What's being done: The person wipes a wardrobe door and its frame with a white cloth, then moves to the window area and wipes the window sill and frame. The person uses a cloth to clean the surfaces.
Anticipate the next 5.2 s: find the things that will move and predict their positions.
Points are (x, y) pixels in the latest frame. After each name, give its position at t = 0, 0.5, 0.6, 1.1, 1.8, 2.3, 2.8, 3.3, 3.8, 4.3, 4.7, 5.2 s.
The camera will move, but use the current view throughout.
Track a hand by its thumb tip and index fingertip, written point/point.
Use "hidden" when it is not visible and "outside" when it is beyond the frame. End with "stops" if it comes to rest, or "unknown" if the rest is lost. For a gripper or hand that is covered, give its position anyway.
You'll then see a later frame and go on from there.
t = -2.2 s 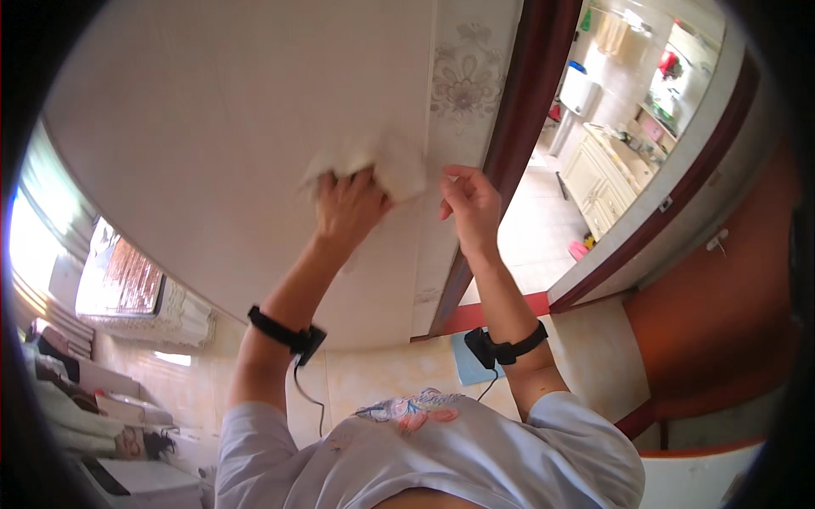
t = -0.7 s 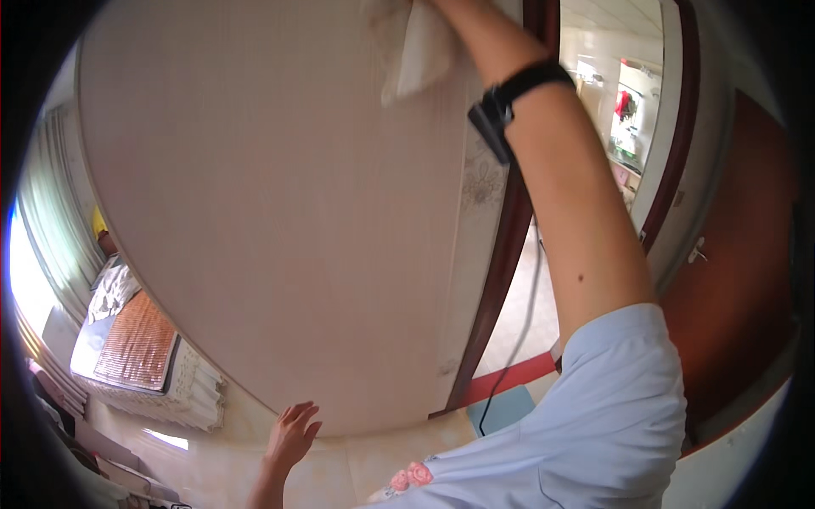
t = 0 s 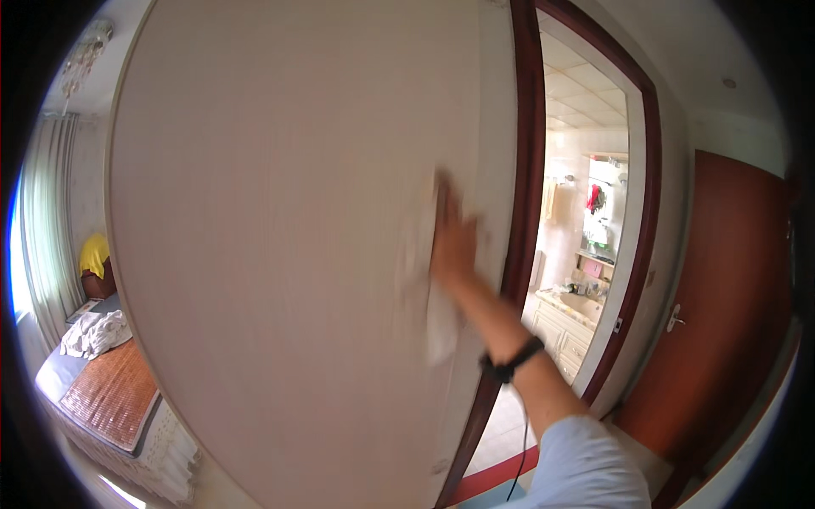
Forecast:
white cloth: (433, 274) (434, 204) (453, 181) (469, 144) (481, 139) (484, 122) (457, 192) (403, 368) (375, 134) (390, 144) (309, 388) (234, 132)
right hand: (423, 232)/(439, 189) (420, 143)/(411, 116) (451, 111)/(444, 88) (474, 79)/(467, 69) (470, 76)/(466, 72) (472, 71)/(471, 62) (437, 128)/(447, 91) (375, 397)/(357, 379) (358, 147)/(358, 107) (369, 97)/(361, 63) (287, 418)/(257, 407) (215, 111)/(206, 81)

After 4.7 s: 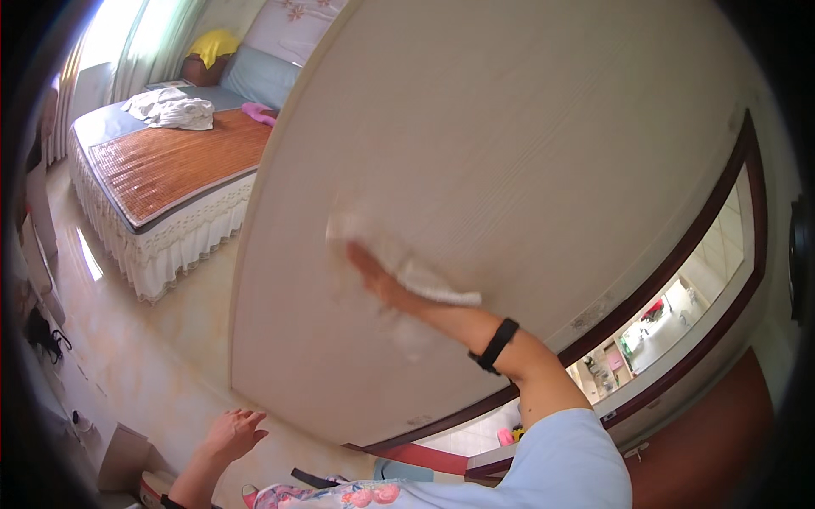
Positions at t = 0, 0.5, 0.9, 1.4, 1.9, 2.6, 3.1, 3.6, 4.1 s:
white cloth: (401, 277) (501, 33) (358, 215) (357, 102) (259, 295) (247, 373) (273, 385) (249, 376) (278, 385)
left hand: (265, 436)/(261, 419) (207, 466)/(199, 452) (213, 464)/(205, 448) (213, 472)/(207, 462) outside outside outside outside outside
right hand: (354, 289)/(337, 261) (499, 5)/outside (337, 199)/(316, 172) (318, 60)/(331, 46) (247, 310)/(246, 307) (240, 376)/(239, 375) (275, 385)/(273, 388) (258, 393)/(258, 390) (284, 394)/(283, 395)

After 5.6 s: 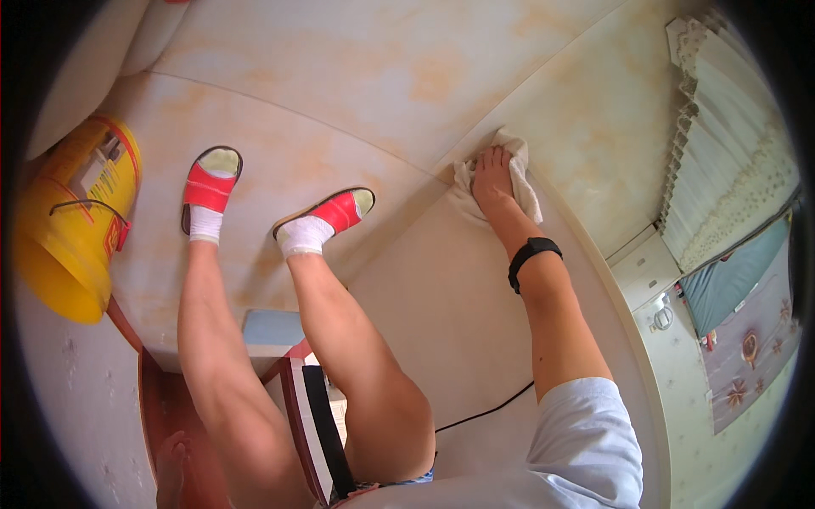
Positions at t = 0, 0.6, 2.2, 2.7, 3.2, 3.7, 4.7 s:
white cloth: (503, 176) (503, 176) (492, 180) (450, 319) (621, 507) (523, 217) (602, 508)
left hand: (180, 446)/(181, 435) (180, 447)/(182, 437) (180, 437)/(182, 426) (153, 449)/(156, 435) (163, 426)/(166, 411) (169, 454)/(171, 442) outside
right hand: (479, 175)/(486, 153) (480, 182)/(482, 171) (480, 186)/(487, 162) (446, 326)/(442, 301) (604, 506)/(641, 483) (495, 227)/(518, 192) (590, 508)/outside

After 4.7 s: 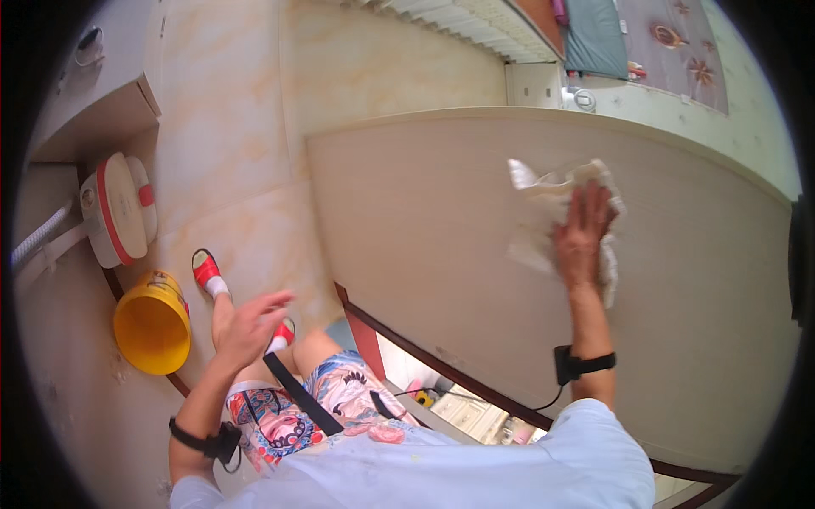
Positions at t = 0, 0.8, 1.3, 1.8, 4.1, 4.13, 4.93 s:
white cloth: (560, 216) (468, 200) (454, 274) (424, 171) (426, 157) (425, 154) (677, 210)
left hand: (282, 313)/(289, 295) (484, 227)/(491, 197) (473, 303)/(484, 290) (435, 162)/(426, 153) (440, 172)/(436, 166) (440, 175)/(436, 168) (661, 303)/(704, 262)
right hand: (559, 230)/(579, 191) (587, 416)/(608, 413) (589, 412)/(616, 418) (590, 415)/(615, 419) (592, 416)/(613, 419) stops

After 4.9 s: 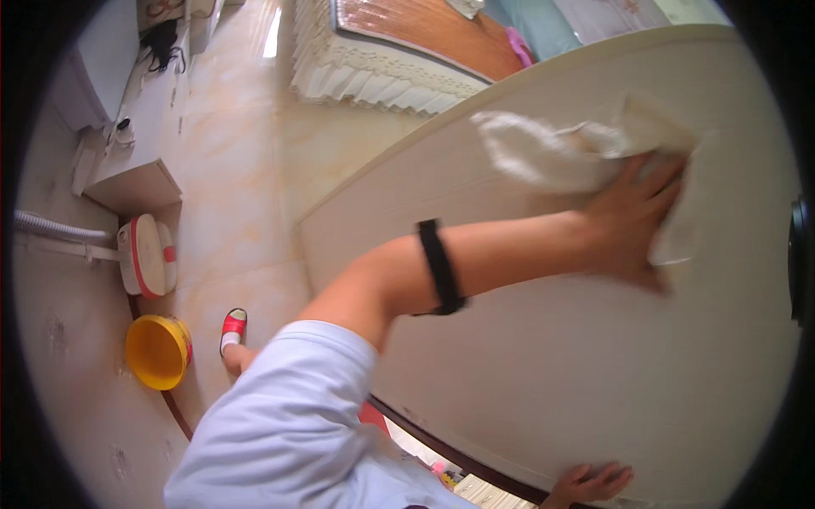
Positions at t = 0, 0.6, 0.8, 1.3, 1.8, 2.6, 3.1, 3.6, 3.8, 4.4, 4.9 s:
white cloth: (599, 159) (399, 196) (554, 128) (381, 186) (729, 188) (629, 354) (519, 57) (516, 381) (483, 416) (581, 422) (576, 415)
left hand: (636, 285)/(669, 202) (438, 217)/(432, 193) (600, 238)/(604, 151) (409, 181)/(406, 175) (736, 299)/(748, 254) (610, 387)/(638, 346) (547, 90)/(547, 52) (526, 402)/(538, 378) (506, 418)/(523, 399) (547, 445)/(571, 436) (558, 430)/(586, 411)
right hand: (589, 467)/(619, 463) (587, 470)/(618, 469) (587, 469)/(619, 466) (590, 475)/(615, 470) (574, 480)/(586, 476) (560, 496)/(588, 491) outside outside outside outside outside

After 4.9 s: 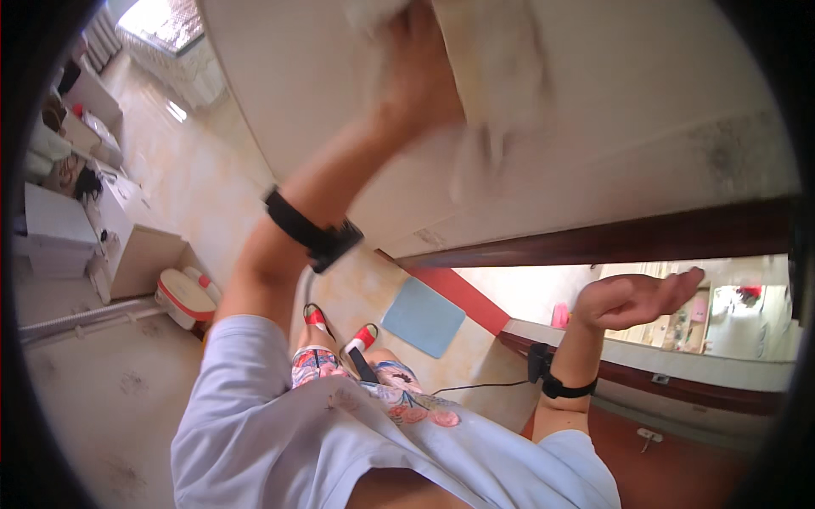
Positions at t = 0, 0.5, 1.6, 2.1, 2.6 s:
white cloth: (484, 70) (431, 132) (424, 158) (417, 186) (401, 128)
left hand: (490, 105)/(489, 57) (447, 165)/(454, 134) (413, 185)/(423, 171) (412, 186)/(420, 175) (401, 149)/(408, 132)
right hand: (629, 283)/(678, 273) (613, 231)/(672, 256) (614, 232)/(646, 239) stops

